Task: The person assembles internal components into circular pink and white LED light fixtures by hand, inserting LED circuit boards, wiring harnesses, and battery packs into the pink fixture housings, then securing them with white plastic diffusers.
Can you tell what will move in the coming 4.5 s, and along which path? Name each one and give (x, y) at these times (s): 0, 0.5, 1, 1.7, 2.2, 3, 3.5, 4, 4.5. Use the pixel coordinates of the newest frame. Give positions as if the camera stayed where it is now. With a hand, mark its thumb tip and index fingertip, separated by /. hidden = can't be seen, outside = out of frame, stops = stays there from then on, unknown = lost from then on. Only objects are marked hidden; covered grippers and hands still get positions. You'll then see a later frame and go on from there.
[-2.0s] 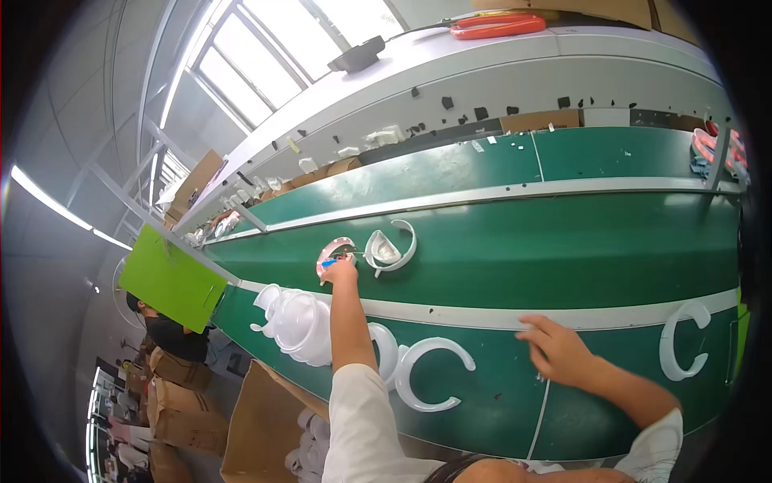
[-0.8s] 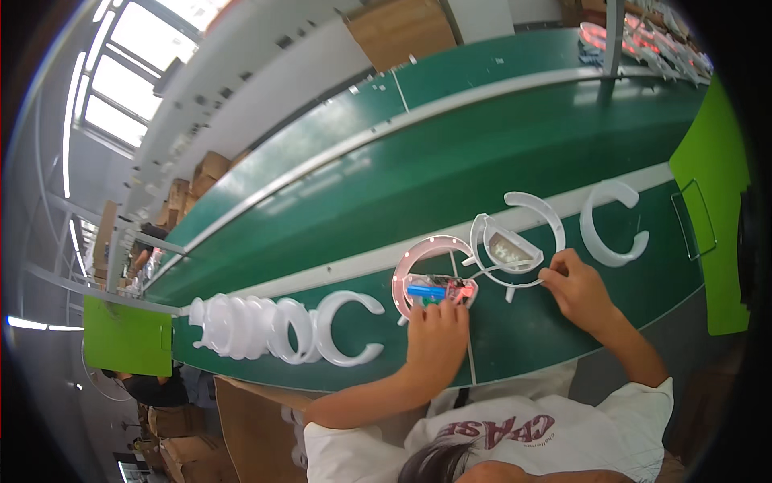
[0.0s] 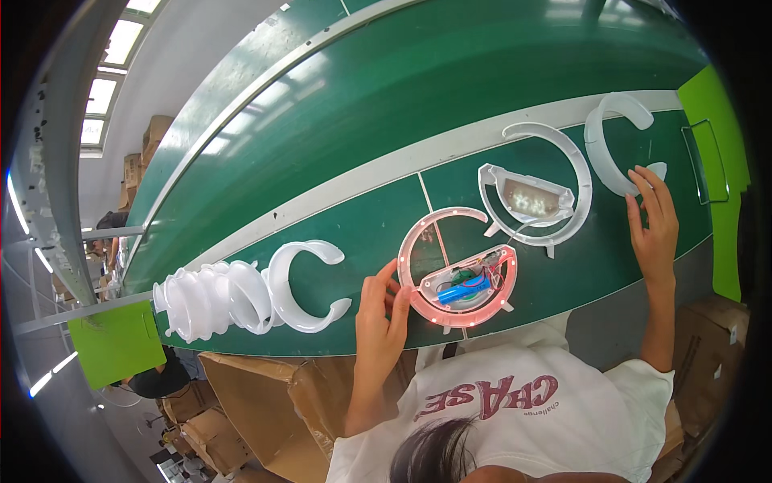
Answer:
white C-shaped diffuser: (618, 145) (618, 145) (641, 154) (453, 310) (441, 281) (448, 272) (447, 276) (455, 273) (451, 270)
left hand: (401, 289)/(395, 264) (404, 291)/(399, 268) (387, 293)/(372, 268) (406, 333)/(395, 304) (396, 299)/(391, 285) (446, 297)/(462, 264) (490, 299)/(496, 267) (498, 296)/(499, 268) (486, 304)/(493, 274)
right hand: (635, 193)/(633, 169) (623, 207)/(629, 175) (656, 210)/(653, 191) (493, 371)/(476, 363) (474, 353)/(462, 334) (474, 351)/(461, 335) (480, 350)/(473, 346) (485, 344)/(486, 332) (474, 345)/(474, 336)

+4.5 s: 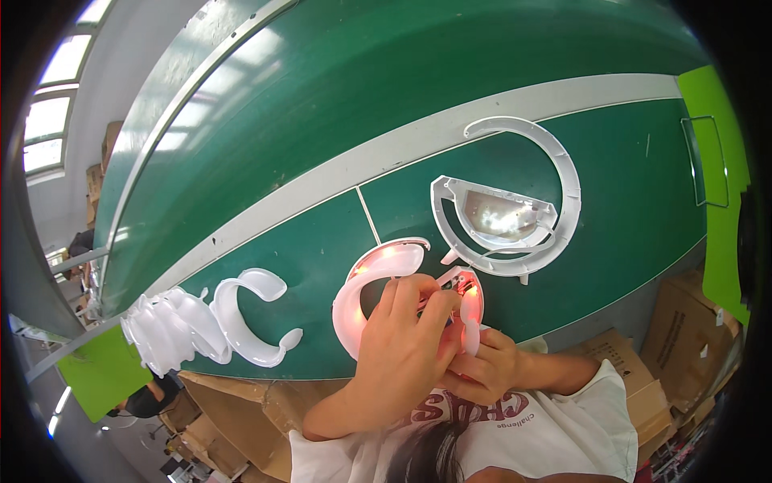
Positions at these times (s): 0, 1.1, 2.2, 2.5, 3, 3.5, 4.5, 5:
pink LED housing with blue battery: (417, 299) (417, 300) (418, 300) (414, 303) (421, 305) (418, 314) (424, 318) (426, 327)
white C-shaped diffuser: (402, 308) (402, 306) (401, 311) (403, 310) (409, 312) (409, 318) (416, 320) (419, 330)
left hand: (447, 335)/(454, 307) (444, 314)/(446, 301) (448, 313)/(441, 298) (441, 307)/(435, 297) (363, 310)/(345, 283) (382, 299)/(365, 250) (395, 293)/(399, 251) (406, 295)/(402, 257)
right hand: (437, 375)/(435, 370) (446, 372)/(440, 369) (436, 379)/(441, 365) (440, 380)/(444, 365) (442, 381)/(441, 359) (442, 291)/(449, 241) (473, 358)/(503, 297) (459, 363)/(481, 289)

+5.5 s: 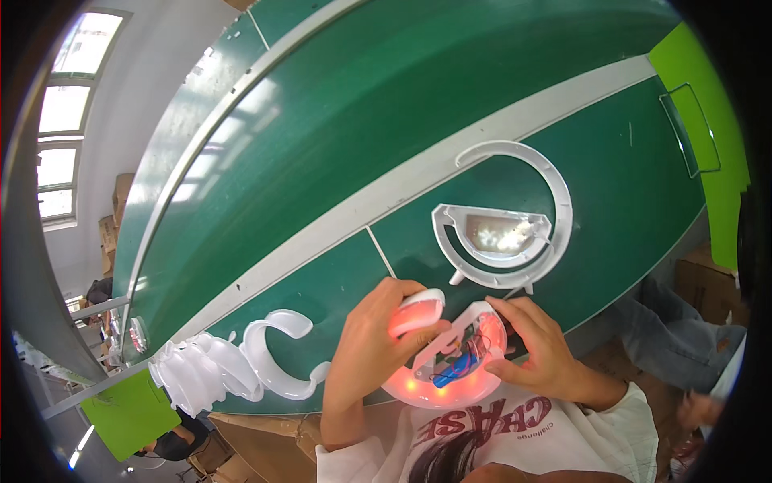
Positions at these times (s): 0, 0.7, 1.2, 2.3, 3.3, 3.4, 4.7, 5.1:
left hand: (440, 331)/(423, 296) (381, 373)/(382, 331) (433, 403)/(406, 347) (424, 357)/(382, 292) (463, 359)/(466, 339) (468, 357)/(471, 337) (460, 338)/(444, 333) (462, 330)/(449, 330)
right hand: (479, 374)/(492, 300) (490, 354)/(482, 306) (506, 346)/(498, 293) (488, 378)/(491, 306) (493, 327)/(483, 309) (491, 324)/(480, 308) (497, 333)/(488, 319) (503, 334)/(487, 317)

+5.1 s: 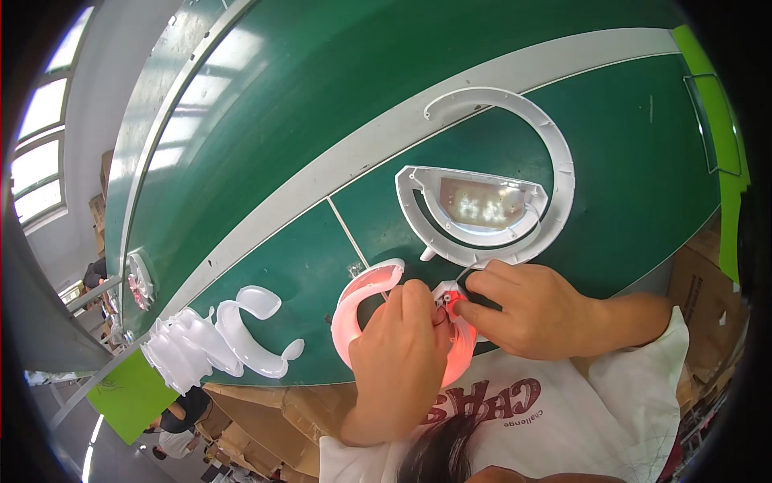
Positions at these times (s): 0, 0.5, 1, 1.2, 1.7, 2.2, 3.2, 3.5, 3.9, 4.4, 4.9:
left hand: (441, 314)/(424, 316) (432, 333)/(431, 323) (429, 350)/(439, 324) (428, 348)/(443, 320) (443, 341)/(441, 318) (431, 342)/(436, 313) (396, 356)/(395, 343) (436, 357)/(436, 340) (431, 352)/(422, 335) (424, 364)/(412, 344) (443, 363)/(423, 338)
right hand: (487, 322)/(469, 303) (463, 330)/(458, 305) (450, 348)/(464, 327) (449, 349)/(462, 327) (440, 369)/(458, 323) (432, 372)/(451, 320) (444, 366)/(444, 317) (449, 355)/(465, 316) (439, 364)/(453, 335) (437, 375)/(458, 333) (482, 354)/(481, 329)

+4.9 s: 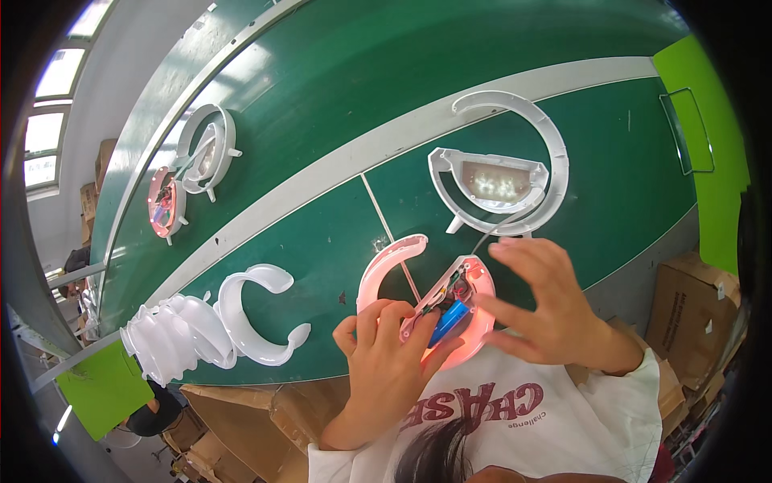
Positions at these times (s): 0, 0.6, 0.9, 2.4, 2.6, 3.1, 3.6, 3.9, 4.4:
pink LED housing with blue battery: (427, 302) (423, 303) (413, 313) outside stops
white C-shaped diffuser: (421, 305) (418, 307) (406, 317) outside stops
pink LED housing with purple battery: (166, 202) (166, 202) (166, 202) (248, 118) (251, 115) (414, 299) (441, 287) (430, 280) (430, 280)
white ring housing with display panel: (206, 150) (206, 150) (206, 150) (324, 50) (335, 50) (524, 198) (547, 190) stops
white C-shaped diffuser: (259, 315) (259, 315) (259, 315) (259, 315) (259, 315) (259, 315) (262, 312) (271, 334) (413, 309)
left hand: (453, 344)/(435, 316) (448, 343)/(440, 314) (449, 340)/(435, 316) (204, 145)/(199, 139) (209, 145)/(206, 130) (368, 333)/(347, 300) (241, 318)/(211, 306) (235, 330)/(225, 325) (358, 309)/(345, 280)
right hand: (494, 326)/(495, 296) (458, 339)/(480, 294) (457, 341)/(476, 290) (340, 106)/(326, 90) (376, 97)/(359, 82) (576, 253)/(558, 232) (505, 324)/(484, 310) (497, 350)/(478, 343) (451, 393)/(433, 391)

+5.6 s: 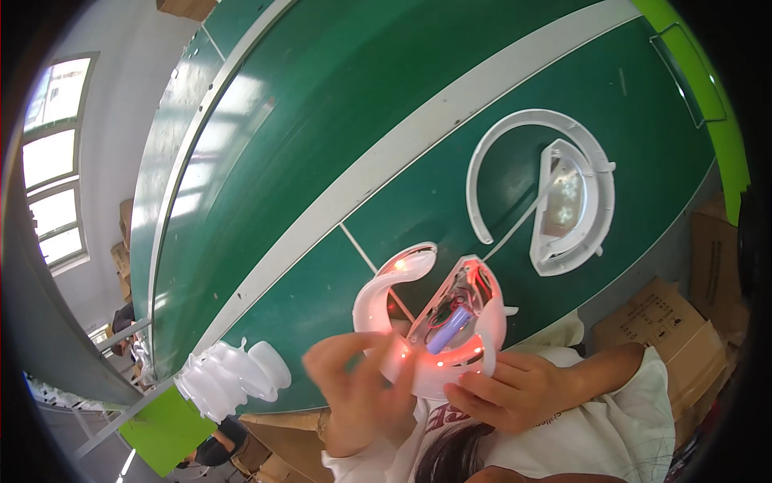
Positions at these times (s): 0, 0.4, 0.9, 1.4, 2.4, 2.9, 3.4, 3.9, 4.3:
pink LED housing with purple battery: (444, 309) (445, 308) (441, 306) (448, 301) (447, 311) (438, 319) (432, 310) (450, 312) (461, 324)
white C-shaped diffuser: (421, 324) (416, 325) (424, 319) (438, 306) (440, 309) (433, 317) (426, 312) (443, 315) (455, 326)
left hand: (408, 338)/(386, 304) (454, 315)/(465, 290) (445, 295)/(453, 278) (377, 317)/(360, 278) (397, 295)/(387, 271) (404, 326)/(381, 284) (383, 336)/(370, 295) (426, 273)/(423, 229) (414, 295)/(424, 263)
right hand: (472, 396)/(458, 387) (466, 401)/(455, 384) (482, 381)/(470, 369) (502, 353)/(487, 345) (454, 284)/(443, 261) (454, 281)/(453, 254) (496, 320)/(496, 278) (485, 350)/(515, 273) (492, 354)/(508, 277)

